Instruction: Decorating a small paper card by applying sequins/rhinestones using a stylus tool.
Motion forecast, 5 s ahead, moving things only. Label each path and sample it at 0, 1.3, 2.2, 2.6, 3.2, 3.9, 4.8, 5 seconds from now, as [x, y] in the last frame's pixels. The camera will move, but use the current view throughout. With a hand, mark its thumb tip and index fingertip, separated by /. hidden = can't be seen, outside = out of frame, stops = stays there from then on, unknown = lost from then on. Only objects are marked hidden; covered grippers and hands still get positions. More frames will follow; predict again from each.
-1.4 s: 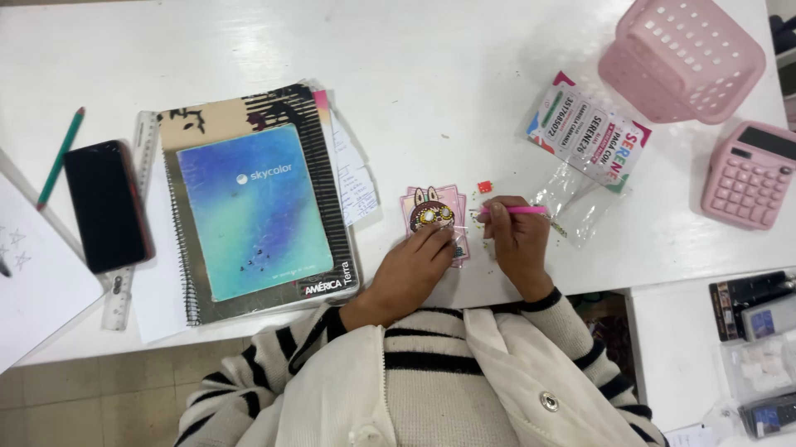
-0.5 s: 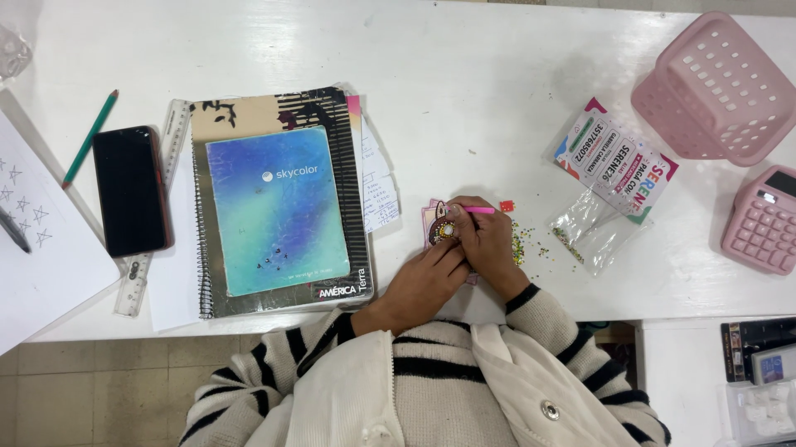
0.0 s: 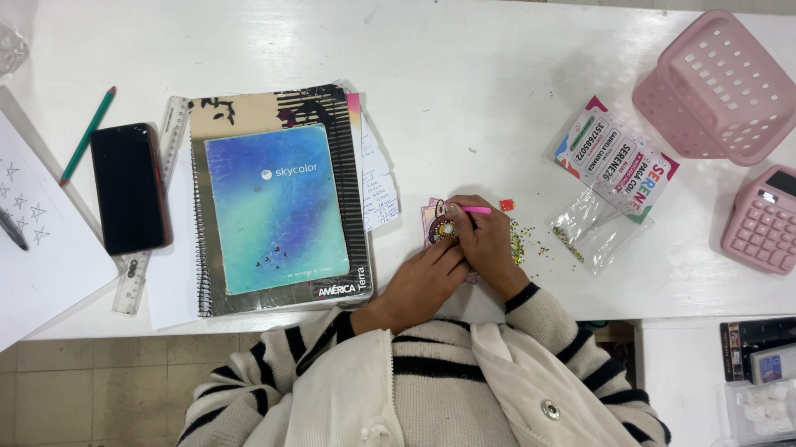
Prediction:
pink stylus pen: [468, 209] [545, 242] [543, 244] [537, 243] [538, 243] [536, 253] [535, 253] [542, 254]
right hand: [451, 206]/[451, 204] [527, 232]/[526, 231] [532, 235]/[524, 237] [525, 236]/[520, 236] [525, 236]/[520, 235] [525, 246]/[514, 252] [522, 244]/[515, 250] [531, 245]/[523, 251]

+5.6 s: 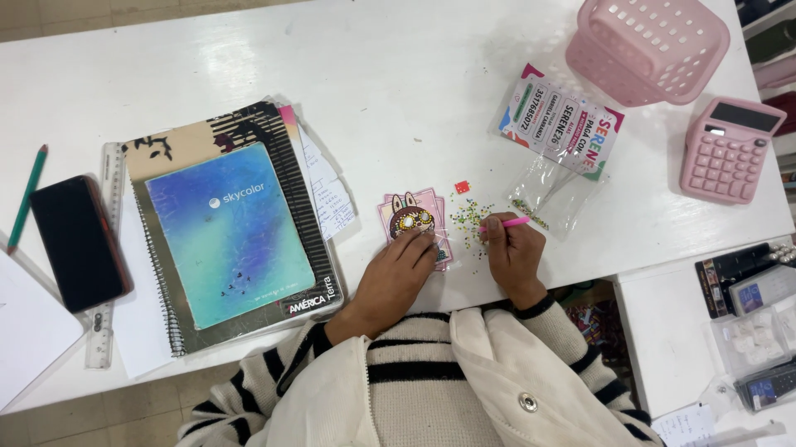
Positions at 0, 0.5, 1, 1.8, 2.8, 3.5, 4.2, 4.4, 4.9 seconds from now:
pink stylus pen: [506, 223] [429, 178] [420, 176] [421, 177] [513, 207] [505, 214] stops
right hand: [493, 217]/[486, 226] [414, 180]/[414, 197] [405, 177]/[406, 191] [405, 179]/[408, 189] [494, 204]/[488, 198] [489, 210]/[486, 211] stops

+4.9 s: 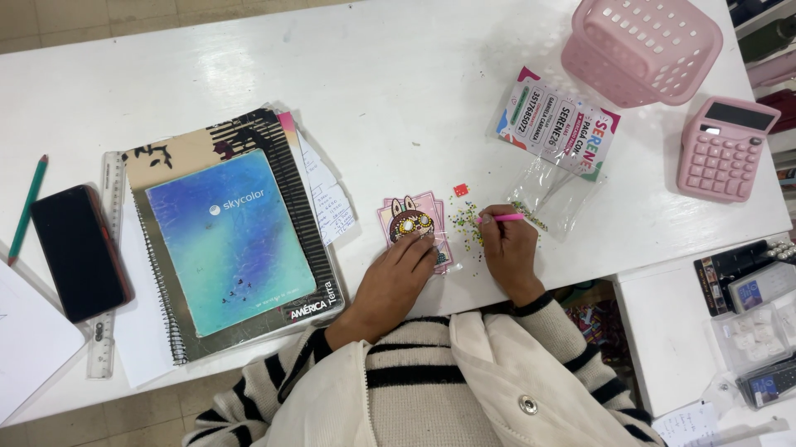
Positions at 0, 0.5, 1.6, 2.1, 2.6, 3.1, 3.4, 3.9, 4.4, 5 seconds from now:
pink stylus pen: [501, 219] [497, 220] [469, 207] [496, 196] [516, 201] [524, 205] [531, 212] [497, 208] [505, 230] [508, 239]
right hand: [488, 214]/[484, 217] [485, 217]/[481, 219] [452, 205]/[444, 209] [482, 195]/[473, 196] [513, 194]/[492, 196] [519, 198]/[499, 197] [523, 207]/[507, 205] [489, 202]/[479, 202] [494, 223]/[486, 224] [499, 232]/[487, 234]

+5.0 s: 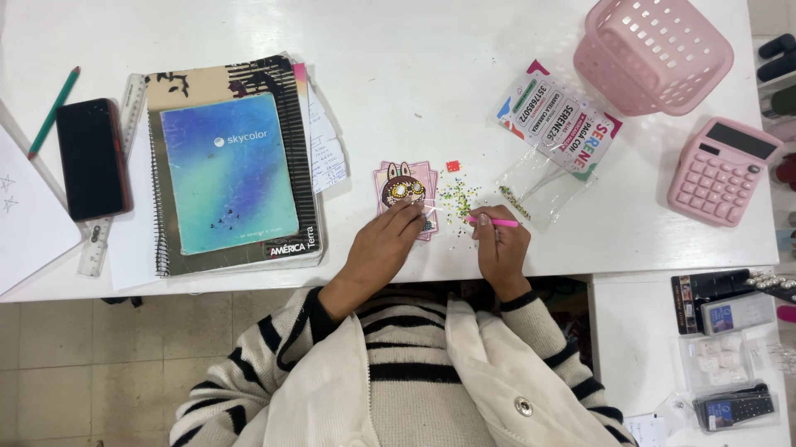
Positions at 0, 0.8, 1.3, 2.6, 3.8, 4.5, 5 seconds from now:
pink stylus pen: [493, 222] [510, 222] [498, 222] [435, 172] [420, 174] stops
right hand: [485, 214]/[473, 215] [505, 215]/[493, 219] [492, 214]/[482, 216] [425, 169]/[416, 175] [407, 171]/[403, 171] stops

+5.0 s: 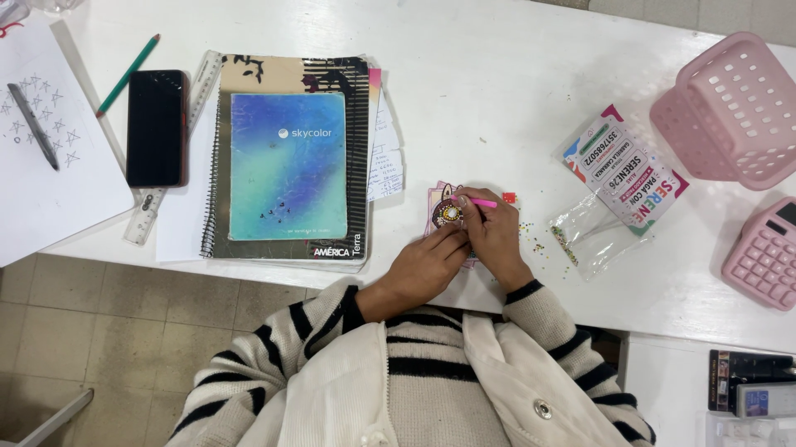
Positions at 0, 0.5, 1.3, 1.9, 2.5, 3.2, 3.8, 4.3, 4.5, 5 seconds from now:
pink stylus pen: [474, 201] [551, 196] [556, 241] [546, 236] [559, 239] [479, 196] [473, 196] [478, 200] [505, 194] [563, 219]
right hand: [462, 197]/[459, 193] [551, 190]/[528, 189] [546, 237]/[536, 233] [538, 231]/[530, 230] [550, 234]/[539, 230] [468, 195]/[459, 193] [462, 196]/[458, 194] [465, 196]/[461, 190] [482, 189]/[481, 187] [537, 207]/[542, 205]

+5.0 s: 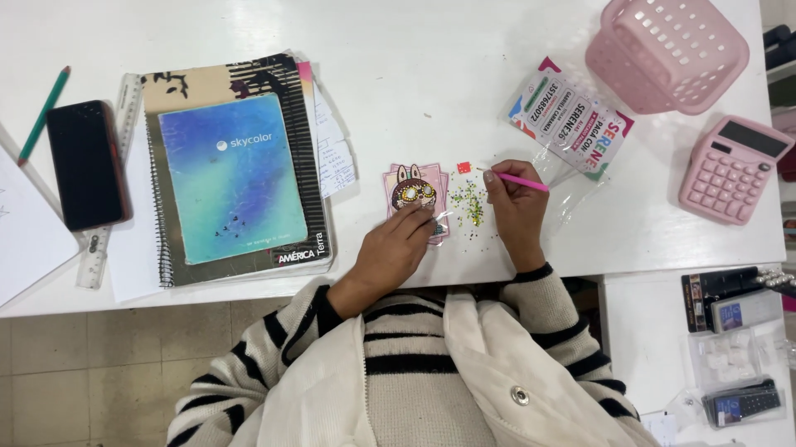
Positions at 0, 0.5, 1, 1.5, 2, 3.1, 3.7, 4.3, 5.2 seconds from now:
pink stylus pen: [517, 180] [502, 196] [494, 198] [505, 195] [436, 168] [429, 175] [504, 203] [496, 193] [490, 194]
right hand: [491, 173]/[495, 170] [491, 192]/[483, 195] [479, 195]/[478, 197] [495, 190]/[486, 192] [421, 169]/[416, 172] [414, 174]/[413, 173] [491, 195]/[479, 202] [483, 189]/[476, 191] [478, 188]/[475, 186]

